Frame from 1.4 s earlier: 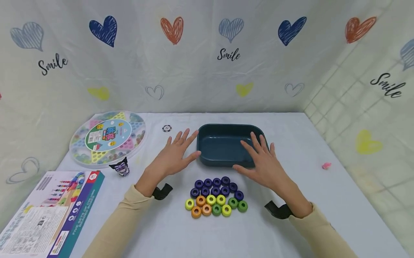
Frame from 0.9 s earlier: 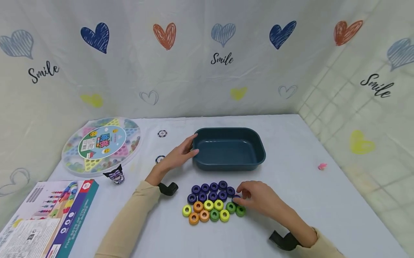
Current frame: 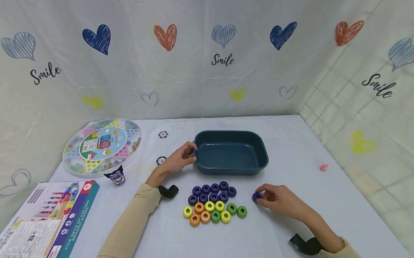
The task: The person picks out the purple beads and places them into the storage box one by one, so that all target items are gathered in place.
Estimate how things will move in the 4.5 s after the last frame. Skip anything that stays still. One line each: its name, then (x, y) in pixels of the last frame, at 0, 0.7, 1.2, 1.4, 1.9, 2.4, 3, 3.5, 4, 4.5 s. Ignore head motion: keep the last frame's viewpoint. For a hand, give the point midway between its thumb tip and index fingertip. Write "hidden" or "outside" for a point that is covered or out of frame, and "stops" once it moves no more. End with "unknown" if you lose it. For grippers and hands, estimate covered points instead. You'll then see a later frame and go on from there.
purple bead: (257, 197) (258, 184) (233, 145) (221, 141) (206, 145) (204, 145) stops
purple bead: (232, 191) (232, 191) (232, 191) (232, 191) (232, 191) (232, 191) (232, 191) (230, 190) (238, 195) (245, 197)
right hand: (262, 200) (263, 187) (237, 147) (226, 143) (211, 147) (210, 145) (219, 161) (233, 191) (242, 198) (251, 199)

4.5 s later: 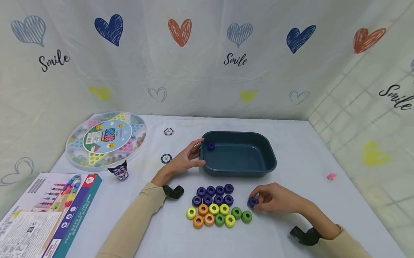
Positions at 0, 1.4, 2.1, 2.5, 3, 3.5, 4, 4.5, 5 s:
purple bead: (252, 202) (217, 148) (211, 151) stops
purple bead: (228, 188) (228, 188) (228, 188) (228, 188) (228, 188) (229, 188) (238, 192) (249, 195) (250, 179)
right hand: (259, 204) (224, 150) (220, 155) (222, 154) (225, 169) (232, 191) (242, 197) (253, 199) (255, 181)

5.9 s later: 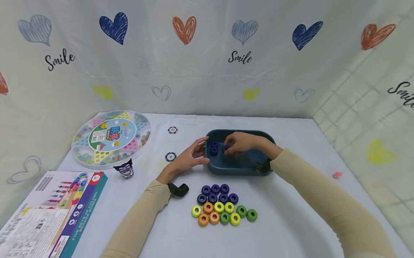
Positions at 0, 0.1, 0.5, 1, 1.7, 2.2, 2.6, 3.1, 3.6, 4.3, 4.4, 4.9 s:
purple bead: (226, 148) (224, 150) (220, 154) (216, 156) stops
purple bead: (233, 198) (233, 198) (233, 198) (233, 198) (233, 198) (233, 198) (233, 198) (241, 198) (254, 197) (249, 166) (245, 161) (228, 149)
right hand: (230, 151) (229, 153) (226, 157) (225, 160) (226, 157) (229, 176) (236, 202) (246, 201) (259, 200) (254, 169) (250, 164) (234, 152)

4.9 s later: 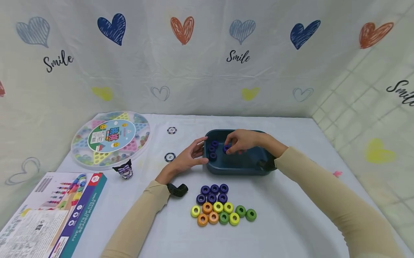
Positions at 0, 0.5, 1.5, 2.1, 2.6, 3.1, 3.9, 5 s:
purple bead: (227, 149) (222, 160) (216, 162) stops
purple bead: (223, 188) (223, 188) (223, 188) (223, 188) (229, 188) (243, 194) (241, 162) (222, 145)
right hand: (232, 152) (229, 162) (227, 158) (225, 190) (233, 192) (248, 197) (246, 163) (229, 146)

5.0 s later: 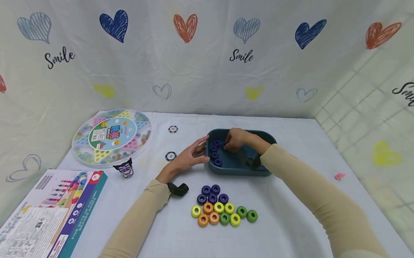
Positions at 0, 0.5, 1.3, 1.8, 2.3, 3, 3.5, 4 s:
purple bead: (223, 199) (223, 199) (223, 199) (223, 198) (229, 197) (244, 195) (245, 193) (240, 168)
right hand: (231, 146) (233, 147) (227, 173) (228, 204) (234, 200) (249, 198) (250, 196) (246, 171)

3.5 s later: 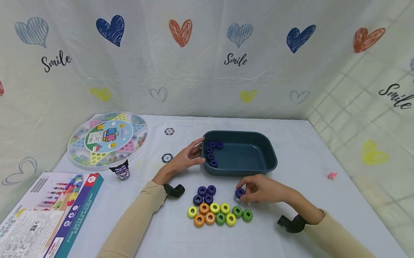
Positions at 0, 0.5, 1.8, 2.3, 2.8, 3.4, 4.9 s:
purple bead: (240, 193) (235, 168) (221, 150) stops
purple bead: (212, 190) (212, 190) (212, 190) (212, 190) (212, 190) (212, 189) (241, 188)
right hand: (244, 195) (240, 171) (226, 150) (228, 152) (228, 151) (216, 192) (245, 191)

